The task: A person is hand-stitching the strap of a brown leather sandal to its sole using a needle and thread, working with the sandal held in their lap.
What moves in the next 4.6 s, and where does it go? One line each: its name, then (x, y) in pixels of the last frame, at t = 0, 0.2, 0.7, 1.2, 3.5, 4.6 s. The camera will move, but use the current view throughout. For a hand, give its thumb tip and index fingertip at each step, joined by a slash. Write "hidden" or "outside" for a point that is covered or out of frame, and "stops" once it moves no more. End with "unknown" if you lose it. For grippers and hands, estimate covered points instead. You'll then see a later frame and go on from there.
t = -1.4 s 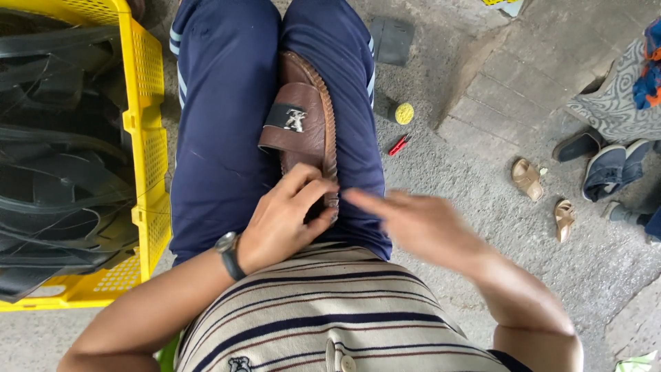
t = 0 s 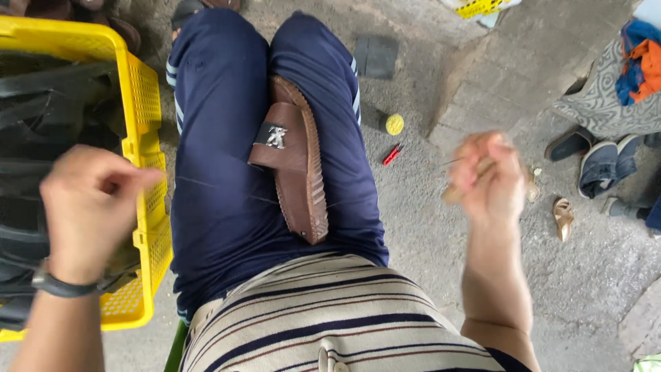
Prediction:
wooden-handled stitching awl: (467, 182) (419, 195) (332, 225) (328, 218) (489, 176) (332, 205)
thin thread: (232, 190) (258, 206) (231, 200) (206, 195) (224, 184) (231, 197)
left hand: (158, 178)/(165, 178) (225, 199)/(209, 164) (261, 196)/(278, 209) (146, 177)/(161, 181) (176, 177)/(156, 178) (164, 167)/(172, 170)
right hand: (475, 154)/(470, 157) (401, 179)/(398, 167) (318, 207)/(298, 200) (333, 226)/(324, 211) (533, 136)/(516, 135) (339, 209)/(330, 200)

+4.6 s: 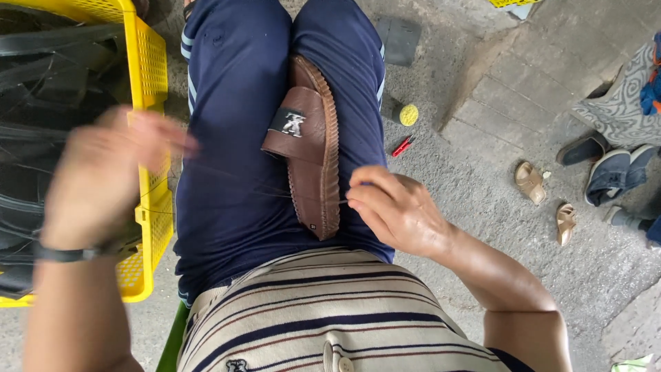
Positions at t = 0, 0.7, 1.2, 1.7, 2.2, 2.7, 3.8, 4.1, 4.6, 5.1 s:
wooden-handled stitching awl: (348, 200) (330, 196) (328, 204) (327, 213) (408, 198) (535, 195) (354, 199) (347, 203) (356, 207) (338, 195)
thin thread: (243, 184) hidden hidden hidden hidden hidden hidden hidden hidden (205, 167)
left hand: (175, 148)/(182, 152) (326, 223)/(296, 219) (324, 206)/(327, 201) (312, 245)/(316, 168) (338, 188)/(331, 182) (170, 147)/(149, 114) (275, 203)/(258, 163) (298, 221)/(324, 236) (334, 215)/(334, 203) (307, 212)/(303, 174)
right hand: (356, 205)/(346, 195) (348, 201)/(337, 198) (373, 212)/(337, 194) (329, 216)/(318, 216) (397, 218)/(394, 218) (529, 159)/(511, 142) (351, 186)/(332, 171) (353, 179)/(325, 170) (341, 206)/(334, 183) (362, 195)/(340, 191)

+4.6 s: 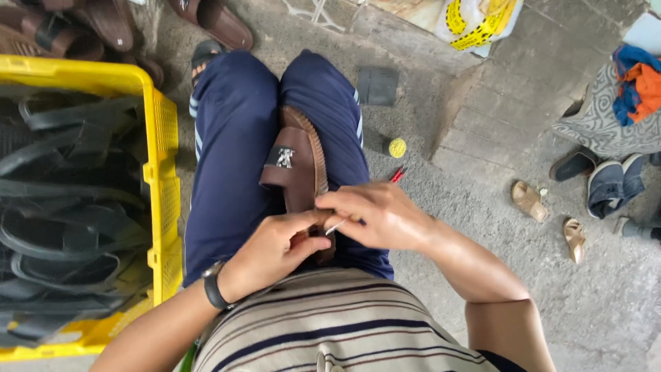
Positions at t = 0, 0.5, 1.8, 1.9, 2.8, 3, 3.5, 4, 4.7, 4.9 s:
brown leather sandal: (299, 180) (300, 180) (308, 192) (308, 188) stops
wooden-handled stitching awl: (340, 223) (326, 216) (330, 228) (333, 225) (324, 235) (368, 230) (508, 166) (346, 219) (361, 212) (332, 219)
thin thread: hidden (210, 200) (234, 213) (234, 212) (223, 214) (274, 207) (401, 189) (344, 207) (279, 228) (262, 234)
left hand: (321, 232)/(322, 223) (299, 233)/(293, 200) (315, 243)/(305, 230) (319, 247)/(308, 223) (310, 248)/(314, 204) (307, 232)/(305, 217) (286, 214)/(283, 216) (284, 236)/(266, 242) (291, 243)/(292, 238) (99, 159)/(98, 172)
right hand: (327, 224)/(319, 204) (346, 214)/(328, 213) (342, 235)/(330, 221) (354, 235)/(333, 221) (320, 237)/(315, 234) (366, 219)/(357, 218) (530, 137)/(517, 148) (343, 233)/(338, 203) (335, 226)/(335, 194) (349, 219)/(332, 215)

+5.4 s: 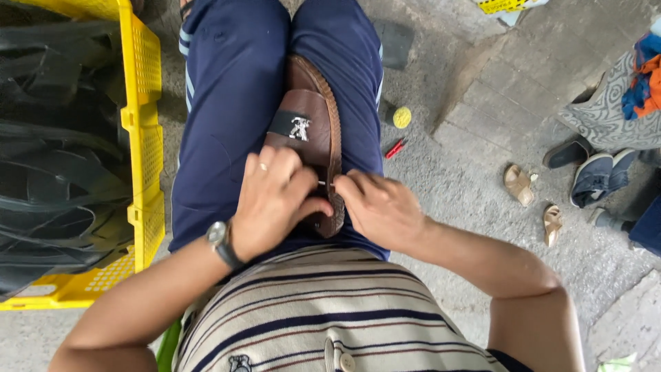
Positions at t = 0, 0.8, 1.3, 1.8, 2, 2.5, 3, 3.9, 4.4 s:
wooden-handled stitching awl: (330, 184) (335, 197) (339, 206) (461, 146) (382, 185) (349, 187) (343, 186) (333, 182) (334, 182)
thin thread: hidden hidden hidden (264, 184) (260, 187) (252, 193) (244, 199) (228, 170) (240, 173)
left hand: (331, 210)/(309, 189) (348, 202)/(348, 180) (321, 227)/(319, 163) (125, 123)/(120, 122) (278, 197)/(248, 149) (262, 125)/(279, 139) (102, 100)/(91, 118) (318, 225)/(316, 220) (332, 230)/(315, 216)
right hand: (350, 193)/(337, 184) (387, 202)/(352, 185) (345, 206)/(333, 206) (443, 132)/(436, 137) (367, 188)/(366, 159) (334, 168)/(321, 153) (360, 188)/(343, 181) (342, 194)/(337, 181) (342, 197)/(339, 180)

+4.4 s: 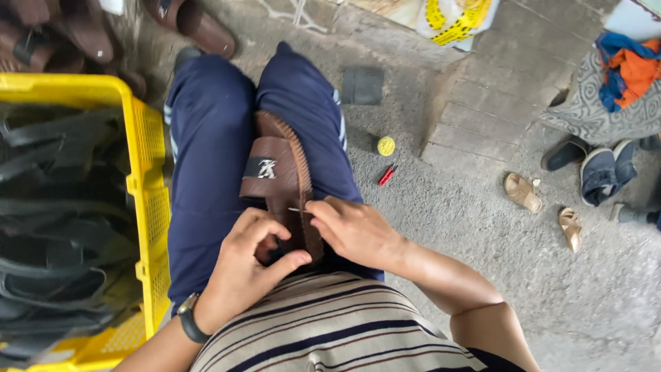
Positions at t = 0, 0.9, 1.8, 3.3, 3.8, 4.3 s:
wooden-handled stitching awl: (305, 211) (309, 212) (309, 212) (337, 205) (351, 214) (367, 225)
thin thread: (220, 214) (231, 213) (219, 214) (317, 209) hidden hidden
left hand: (304, 254)/(287, 243) (299, 249)/(299, 251) (302, 237)/(286, 224) (315, 234)/(303, 195) (309, 235)/(299, 193) (317, 237)/(305, 195)
right hand: (314, 223)/(309, 209) (319, 222)/(312, 208) (321, 221)/(312, 209) (339, 217)/(328, 196) (405, 193)/(401, 197) (345, 223)/(348, 193)

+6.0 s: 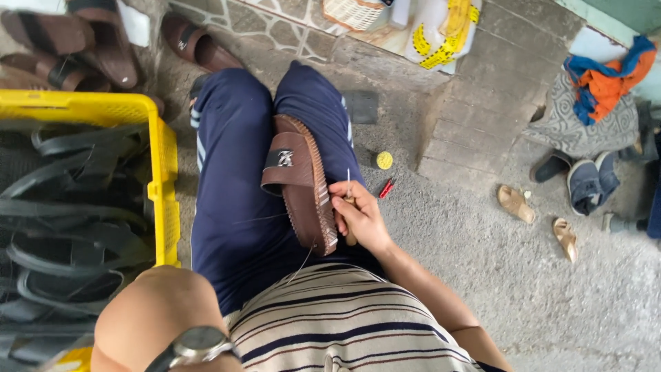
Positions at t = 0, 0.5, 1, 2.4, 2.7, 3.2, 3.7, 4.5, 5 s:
brown leather sandal: (303, 184) (300, 183) (300, 183) (269, 183) (265, 179) (268, 172) (269, 176) (284, 182) (279, 178)
wooden-handled stitching awl: (349, 209) (350, 209) (350, 209) (297, 207) (275, 200) hidden hidden (309, 206) (299, 205)
thin thread: (258, 218) (258, 218) (258, 218) hidden hidden hidden hidden hidden (283, 219)
right hand: (336, 200)/(331, 190) (340, 201)/(334, 192) (339, 202)/(334, 192) (311, 215)/(288, 198) (295, 205)/(269, 195) (298, 203)/(275, 194) (287, 206)/(271, 188) (305, 218)/(302, 193) (300, 210)/(294, 193)

